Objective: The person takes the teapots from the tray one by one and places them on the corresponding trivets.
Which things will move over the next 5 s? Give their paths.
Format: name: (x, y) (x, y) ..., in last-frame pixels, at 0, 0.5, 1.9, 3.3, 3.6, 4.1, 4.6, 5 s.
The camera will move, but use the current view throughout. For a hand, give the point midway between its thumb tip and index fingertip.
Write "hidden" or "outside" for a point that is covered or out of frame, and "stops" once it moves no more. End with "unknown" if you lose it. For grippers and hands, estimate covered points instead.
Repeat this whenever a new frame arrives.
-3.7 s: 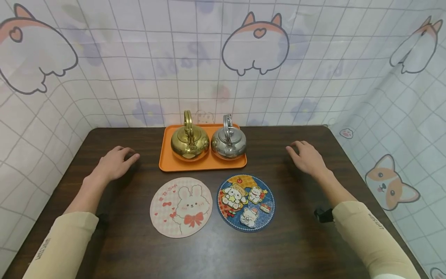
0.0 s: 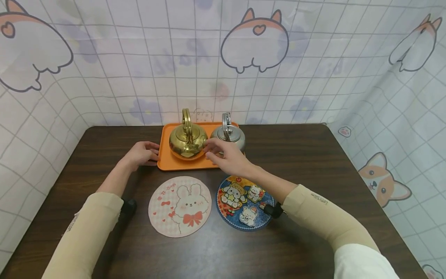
right hand: (204, 149) (198, 142) (190, 132) (188, 134) stops

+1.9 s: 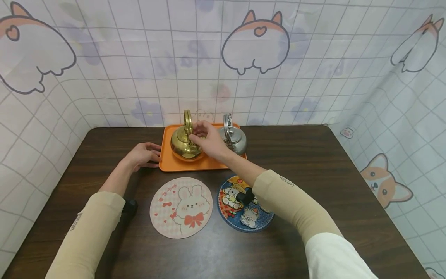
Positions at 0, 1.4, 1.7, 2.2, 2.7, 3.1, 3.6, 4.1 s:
gold teapot: (188, 143) (188, 144) (188, 145) (189, 147) (188, 148) (187, 146) (184, 148) (185, 154)
right hand: (192, 133) (190, 135) (189, 136) (190, 137) (189, 138) (188, 136) (186, 139) (188, 144)

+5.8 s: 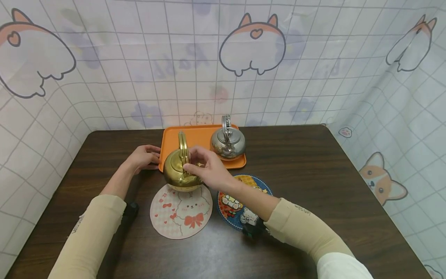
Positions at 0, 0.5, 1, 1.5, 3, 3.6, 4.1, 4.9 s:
gold teapot: (183, 169) (183, 174) (181, 178) (181, 183) (179, 199) stops
right hand: (185, 162) (185, 166) (184, 170) (184, 175) (180, 191) (180, 198) (180, 200) (190, 190)

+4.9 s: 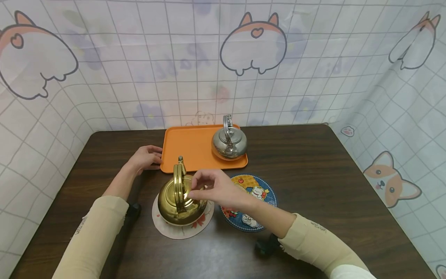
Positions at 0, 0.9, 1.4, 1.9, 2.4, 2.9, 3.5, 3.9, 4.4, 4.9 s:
right hand: (192, 190) (211, 170) (217, 160) (226, 147) (229, 139) (230, 134) (230, 130) (227, 132) (226, 134) (231, 134)

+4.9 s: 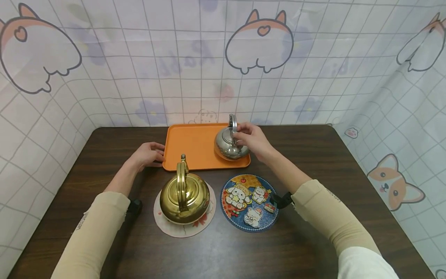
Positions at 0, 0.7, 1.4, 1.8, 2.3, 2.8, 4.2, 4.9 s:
silver teapot: (232, 143) (232, 143) (232, 143) (232, 142) (232, 143) (235, 144) (240, 147) (245, 150)
right hand: (234, 133) (235, 137) (234, 136) (235, 134) (235, 135) (237, 134) (246, 139) (249, 143)

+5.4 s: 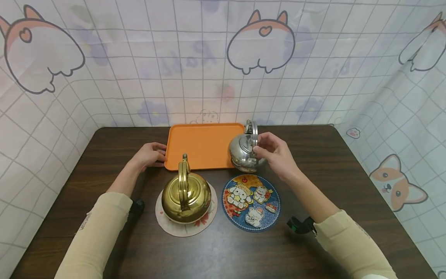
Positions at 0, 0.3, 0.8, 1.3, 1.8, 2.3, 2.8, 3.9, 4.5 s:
silver teapot: (247, 153) (249, 155) (251, 157) (252, 161) (252, 164) (252, 170) (251, 176) (251, 183) (253, 185)
right hand: (252, 145) (254, 148) (256, 151) (258, 154) (258, 157) (256, 162) (254, 167) (253, 179) (256, 183)

